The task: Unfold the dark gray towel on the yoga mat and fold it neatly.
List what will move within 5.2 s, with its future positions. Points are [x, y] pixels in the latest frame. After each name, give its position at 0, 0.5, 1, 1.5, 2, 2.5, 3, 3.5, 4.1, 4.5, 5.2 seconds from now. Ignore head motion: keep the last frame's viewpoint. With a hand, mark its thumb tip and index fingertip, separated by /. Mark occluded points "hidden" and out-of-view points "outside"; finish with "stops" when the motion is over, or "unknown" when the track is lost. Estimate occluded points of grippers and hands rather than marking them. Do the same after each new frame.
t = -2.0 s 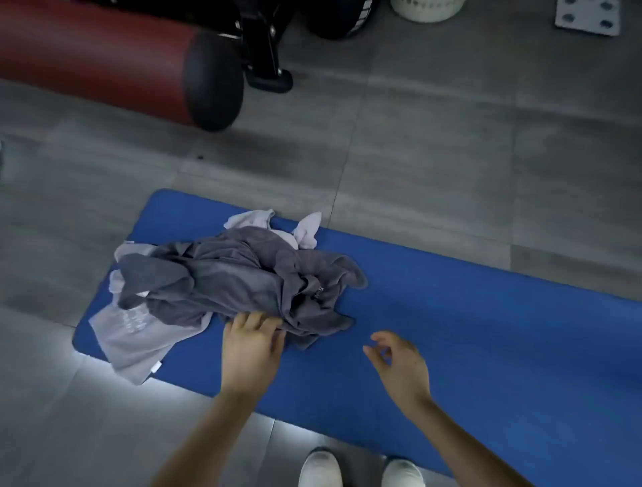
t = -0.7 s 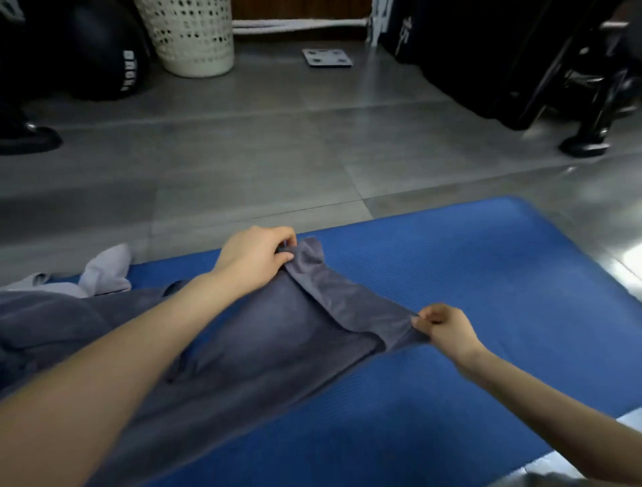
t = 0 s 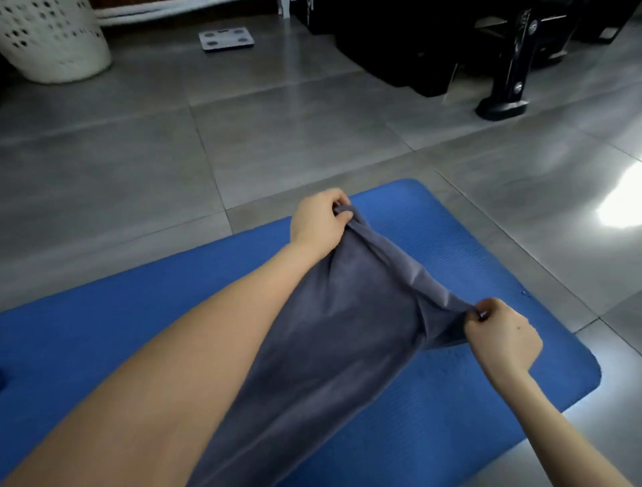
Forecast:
dark gray towel: [281, 392] [282, 411] [257, 431] [261, 368] [226, 349] [229, 361] [232, 408] [233, 399] [200, 410] [188, 385] [185, 384]
left hand: [347, 212]/[348, 208] [272, 317]/[264, 307] [275, 331]/[272, 330] [248, 249]/[241, 245] [316, 346]/[313, 342] [334, 380]/[336, 374] [243, 405]/[251, 394] [59, 414]/[59, 408] [37, 479]/[27, 485] outside outside
right hand: [484, 314]/[477, 320] [374, 258]/[382, 245] [386, 281]/[384, 273] [394, 219]/[386, 209] [449, 311]/[464, 303] [496, 329]/[485, 328] [409, 362]/[403, 359] [222, 363]/[227, 353] [155, 346]/[172, 345] [142, 280]/[153, 276] [247, 458]/[239, 444]

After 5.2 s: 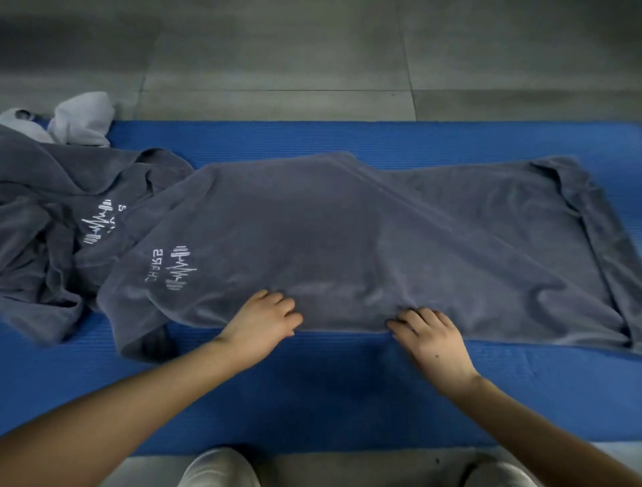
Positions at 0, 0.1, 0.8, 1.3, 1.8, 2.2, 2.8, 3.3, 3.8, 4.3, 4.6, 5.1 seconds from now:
dark gray towel: [361, 249] [366, 248] [366, 281] [436, 296] [468, 288] [503, 294] [482, 266] [457, 263] [451, 264] [454, 265] [453, 258] [462, 267]
left hand: [278, 349]/[280, 337] [282, 339]/[285, 333] [417, 276]/[415, 274] [557, 155]/[541, 157] [564, 164]/[554, 158] outside [494, 367]/[473, 357] [442, 333]/[439, 329] [433, 358]/[437, 347] [452, 331]/[446, 326] [440, 300]/[433, 303] [432, 336]/[428, 328]
right hand: [404, 333]/[396, 319] [412, 332]/[399, 317] [593, 330]/[592, 330] outside outside outside [547, 372]/[541, 368] [539, 338]/[536, 347] [530, 346]/[518, 350] [534, 343]/[523, 340] [516, 324]/[517, 328] [535, 354]/[528, 354]

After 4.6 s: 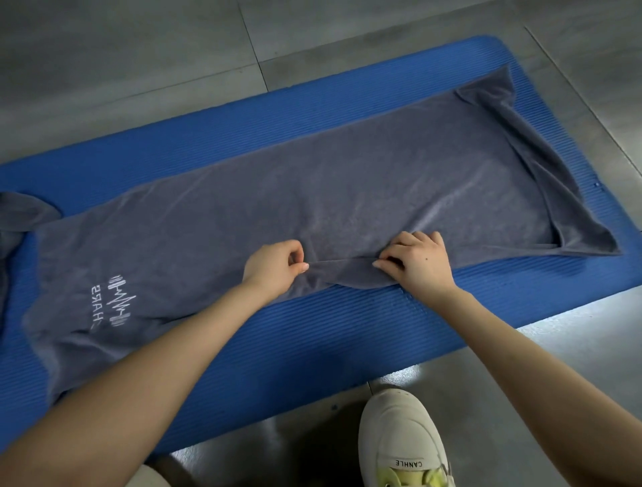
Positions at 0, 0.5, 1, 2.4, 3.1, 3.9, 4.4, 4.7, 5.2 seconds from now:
dark gray towel: [306, 216] [313, 222] [310, 219] [339, 242] [307, 252] [303, 254] [285, 238] [269, 235] [279, 244]
left hand: [306, 259]/[298, 264] [300, 294]/[299, 288] [312, 310]/[308, 299] [99, 413]/[102, 377] outside/[55, 449] [65, 228]/[73, 216] [29, 200]/[36, 193] [59, 273]/[55, 261] [39, 425]/[34, 420]
right hand: [376, 260]/[385, 262] [395, 282]/[397, 284] [386, 284]/[387, 272] [243, 371]/[238, 342] [231, 382]/[253, 378] [220, 171]/[225, 159] [211, 148]/[221, 145] [189, 218]/[198, 215] [218, 397]/[203, 382]

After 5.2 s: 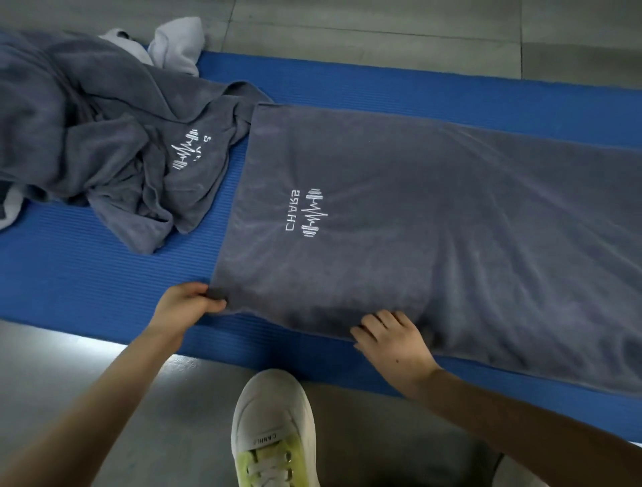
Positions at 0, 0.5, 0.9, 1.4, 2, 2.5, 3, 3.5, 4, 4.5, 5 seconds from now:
dark gray towel: [512, 251] [521, 263] [468, 258] [408, 243] [512, 264] [590, 278] [499, 267] [524, 257] [546, 256] [551, 267] [578, 269]
left hand: [228, 304]/[226, 298] [202, 295]/[197, 295] [211, 283]/[209, 280] [217, 265]/[215, 263] [269, 256]/[268, 256] [591, 310]/[602, 305] outside outside outside outside [637, 206]/[632, 215]
right hand: [366, 356]/[361, 337] [355, 335]/[349, 325] [287, 175]/[281, 156] [263, 107]/[262, 93] [427, 134]/[423, 132] outside outside outside outside outside outside

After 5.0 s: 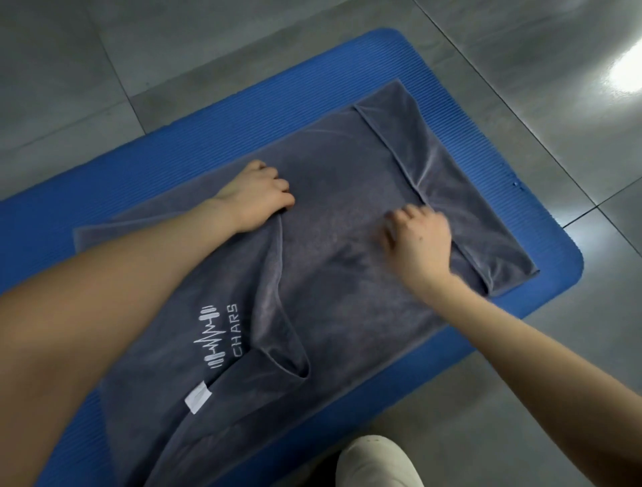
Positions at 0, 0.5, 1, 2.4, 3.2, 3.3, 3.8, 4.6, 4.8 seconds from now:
dark gray towel: [291, 271] [294, 280] [284, 295] [344, 257] [337, 262] [336, 262] [326, 252] [327, 249] [332, 250]
left hand: [279, 201]/[289, 205] [249, 195]/[241, 182] [202, 152]/[196, 146] [295, 144]/[303, 134] [184, 163]/[180, 172] [188, 163]/[184, 170] [198, 243]/[165, 231] [317, 413]/[320, 367] [318, 417]/[325, 370]
right hand: [387, 226]/[397, 235] [265, 354]/[282, 346] [330, 365]/[337, 359] [466, 195]/[462, 197] [414, 82]/[417, 80] [411, 82]/[411, 81] [447, 174]/[457, 158] [510, 270]/[523, 267] [524, 272]/[531, 270]

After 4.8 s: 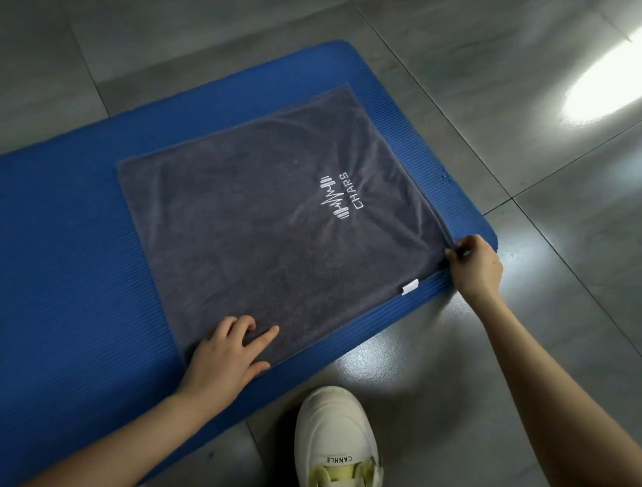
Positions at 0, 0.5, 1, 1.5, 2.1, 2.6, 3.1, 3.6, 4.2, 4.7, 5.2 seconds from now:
dark gray towel: [281, 226] [256, 245] [232, 251] [239, 249] [236, 247] [219, 257] [227, 257] [142, 299] [132, 301] [161, 296] [160, 295]
left hand: [261, 379]/[270, 336] [219, 295]/[223, 295] [180, 309]/[185, 305] [212, 284]/[209, 283] [231, 288]/[228, 291] [214, 346]/[204, 346] [215, 367]/[196, 377] outside [128, 329]/[128, 311] [51, 275]/[55, 260] [28, 255]/[26, 267]
right hand: [449, 249]/[455, 248] [343, 219]/[339, 198] [227, 333]/[232, 332] [172, 177]/[182, 154] [198, 155]/[192, 134] [118, 215]/[125, 186] [277, 231]/[282, 208] [221, 308]/[214, 279] [265, 266]/[270, 245] [220, 192]/[226, 178] [235, 178]/[240, 178]

